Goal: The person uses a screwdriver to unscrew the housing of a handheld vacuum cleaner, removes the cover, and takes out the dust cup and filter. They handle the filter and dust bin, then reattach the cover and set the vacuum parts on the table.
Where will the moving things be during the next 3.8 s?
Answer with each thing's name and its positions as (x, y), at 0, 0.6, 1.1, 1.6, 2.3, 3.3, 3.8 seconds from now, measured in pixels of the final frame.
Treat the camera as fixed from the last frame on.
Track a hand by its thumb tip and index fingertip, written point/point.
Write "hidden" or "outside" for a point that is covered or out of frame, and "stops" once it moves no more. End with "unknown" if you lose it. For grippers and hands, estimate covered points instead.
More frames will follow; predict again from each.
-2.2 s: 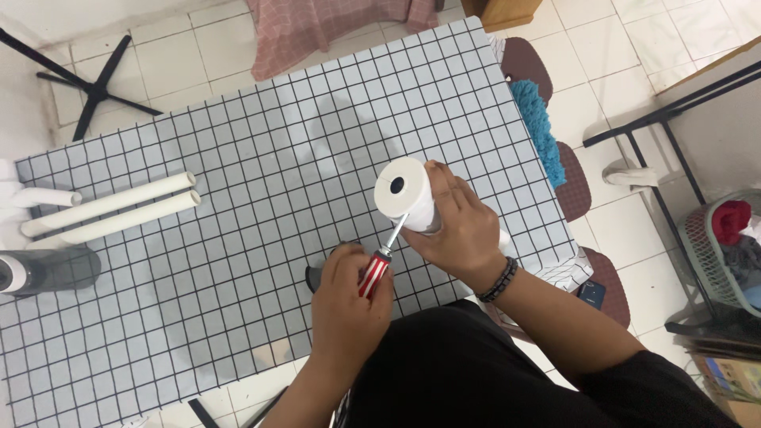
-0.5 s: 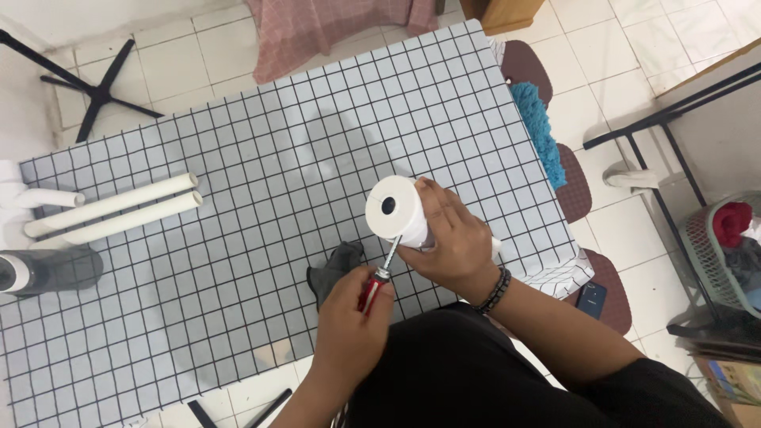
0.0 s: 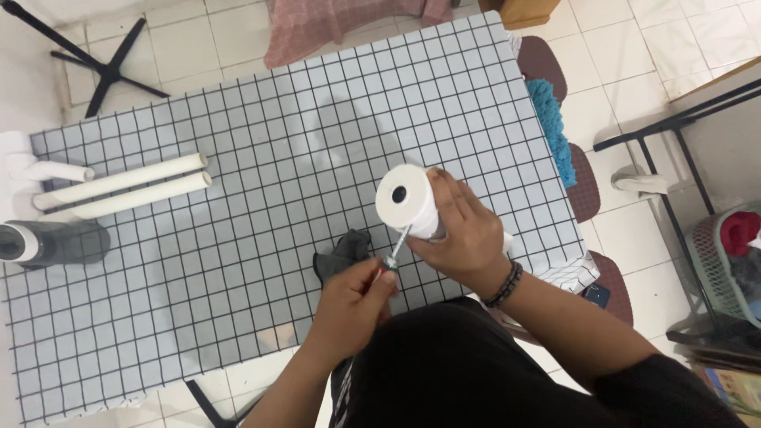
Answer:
white handheld vacuum body: (415, 206) (408, 210) (416, 200) (408, 206) (418, 197) (430, 184) (424, 193)
flag-pattern screwdriver: (383, 271) (382, 301) (382, 266) (383, 297) (384, 272) (385, 244) (385, 241)
left hand: (392, 272)/(391, 281) (377, 276)/(398, 290) (396, 264)/(389, 251) (379, 272)/(405, 280) (370, 260)/(395, 241) (357, 248)/(380, 233) (378, 254)/(370, 227)
right hand: (404, 228)/(433, 168) (400, 230)/(426, 171) (407, 223)/(434, 162) (395, 228)/(428, 169) (401, 225)/(436, 159) (409, 211)/(454, 141) (407, 222)/(445, 154)

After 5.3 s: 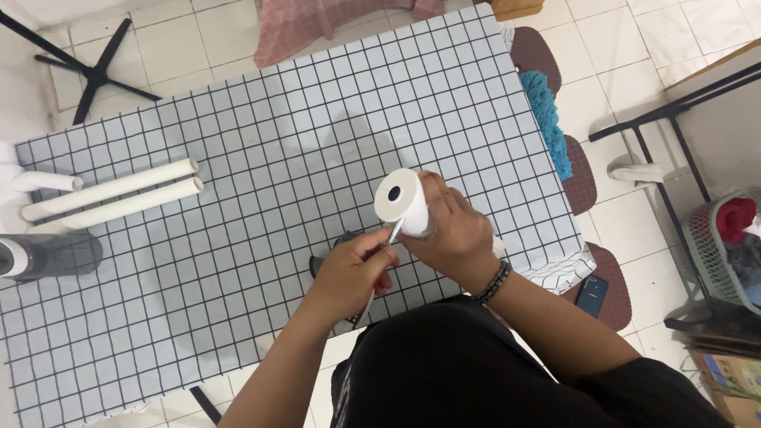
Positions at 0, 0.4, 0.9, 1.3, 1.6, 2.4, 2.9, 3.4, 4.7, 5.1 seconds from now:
white handheld vacuum body: (409, 208) (414, 206) (431, 219) (441, 203) (440, 197) (445, 214) (415, 263) (384, 246) (326, 170) (326, 165)
flag-pattern screwdriver: (378, 276) (366, 272) (376, 217) (391, 185) (393, 185) (397, 209) stops
left hand: (391, 252)/(403, 231) (369, 241)/(376, 222) (380, 184)/(373, 177) (403, 170)/(392, 159) (402, 168)/(391, 157) (385, 207)/(360, 185) (404, 281)/(370, 238) (361, 263)/(334, 236) (287, 149)/(267, 166) (309, 210)/(280, 213)
right hand: (395, 227)/(424, 170) (403, 241)/(416, 164) (425, 221)/(424, 173) (428, 192)/(430, 151) (425, 183)/(427, 145) (428, 207)/(430, 170) (410, 290)/(394, 234) (418, 243)/(412, 210) (316, 117)/(324, 109) (337, 183)/(337, 161)

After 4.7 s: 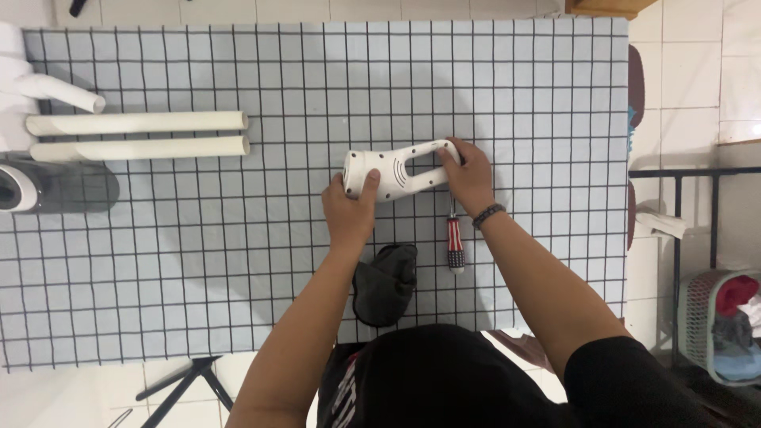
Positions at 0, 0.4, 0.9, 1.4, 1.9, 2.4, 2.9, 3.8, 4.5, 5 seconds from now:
gray and yellow cloth: (385, 284) (385, 284) (384, 285) (395, 331) (402, 296) (261, 306) outside (56, 273) stops
left hand: (382, 158)/(342, 160) (379, 225)/(339, 213) (386, 323)/(375, 310) (414, 388)/(402, 337) (350, 355)/(390, 334) (180, 362)/(166, 329) outside (21, 296)/outside (405, 249)/(406, 226) (470, 236)/(457, 206)
right hand: (427, 130)/(434, 118) (425, 211)/(432, 186) (420, 298)/(414, 291) (460, 391)/(446, 374) (404, 335)/(387, 324) (188, 346)/(203, 341) outside (5, 337)/outside (429, 238)/(408, 222) (478, 214)/(459, 203)

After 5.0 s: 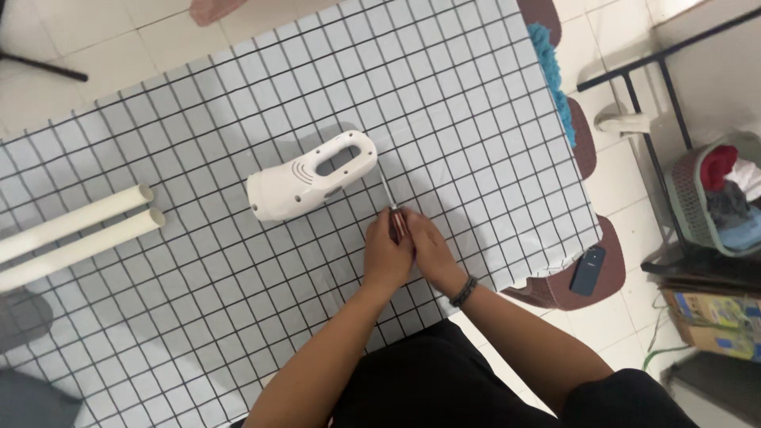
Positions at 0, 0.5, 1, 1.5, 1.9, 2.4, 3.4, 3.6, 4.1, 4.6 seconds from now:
flag-pattern screwdriver: (396, 219) (319, 269) (57, 400) (19, 424) outside outside stops
pleated filter with black rim: outside outside outside outside outside outside (98, 326) (161, 307) (261, 293) (216, 347)
translucent gray dust cup: (21, 319) (21, 319) (21, 319) (21, 319) (21, 319) outside (201, 279) (258, 264) (337, 223) (305, 233)
left hand: (412, 220)/(390, 194) (306, 283)/(288, 264) outside outside outside outside (29, 387)/outside (107, 361)/(74, 337) (219, 348)/(217, 302) outside/(156, 413)
right hand: (404, 198)/(386, 193) (296, 303)/(281, 277) outside outside outside outside (102, 370)/(99, 327) (180, 346)/(179, 301) (317, 285)/(296, 243) (301, 288)/(241, 278)

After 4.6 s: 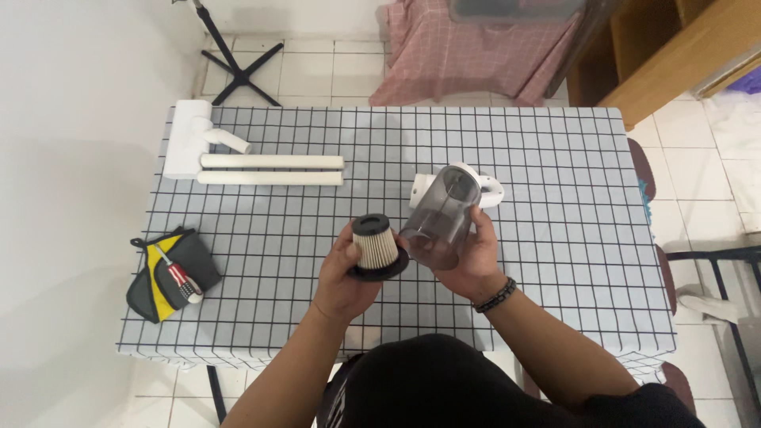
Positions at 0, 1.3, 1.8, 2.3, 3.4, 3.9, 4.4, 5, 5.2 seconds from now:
pleated filter with black rim: (376, 246) (401, 262) (404, 252) (401, 241) (407, 244) (390, 230) (398, 226) stops
translucent gray dust cup: (441, 219) (416, 214) (413, 218) (401, 226) (409, 227) (389, 229) (397, 226) stops
left hand: (353, 243)/(379, 227) (378, 282)/(381, 248) (388, 257)/(375, 248) (390, 238)/(379, 224) (388, 251)/(366, 208) (375, 222)/(369, 204) (373, 222)/(376, 200) (379, 217)/(378, 213) (382, 219)/(381, 205)
right hand: (477, 205)/(426, 200) (453, 202)/(394, 205) (450, 208)/(396, 207) (435, 207)/(388, 219) (445, 212)/(394, 208) (416, 214)/(404, 195) (406, 224)/(407, 195) (412, 218)/(409, 196) (412, 217)/(410, 193)

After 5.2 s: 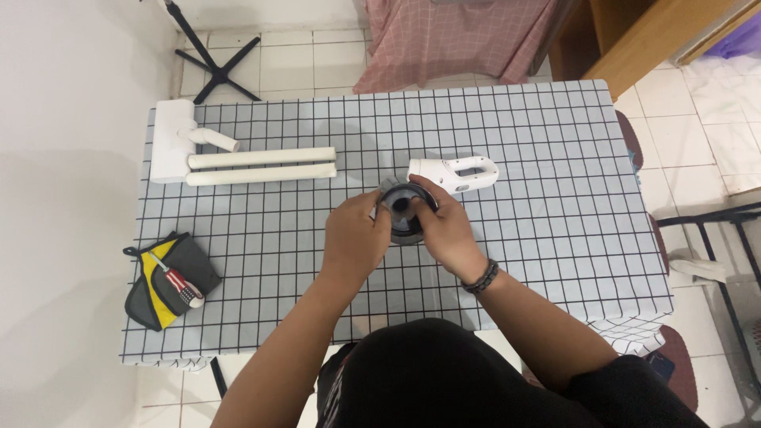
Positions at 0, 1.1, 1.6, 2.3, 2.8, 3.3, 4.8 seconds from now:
pleated filter with black rim: (404, 212) (402, 213) (395, 209) hidden hidden (448, 212) (384, 205)
translucent gray dust cup: (404, 212) (402, 212) (385, 198) (402, 226) (425, 226) (435, 222) (372, 206)
left hand: (385, 206)/(382, 193) (387, 214)/(383, 185) (374, 217)/(377, 188) (421, 259)/(389, 198) (454, 271)/(396, 197) (451, 242)/(422, 212) (364, 199)/(364, 202)
right hand: (415, 202)/(410, 178) (409, 218)/(411, 182) (418, 225)/(418, 185) (446, 211)/(418, 205) (464, 201)/(434, 192) (471, 204)/(444, 202) (426, 200)/(432, 179)

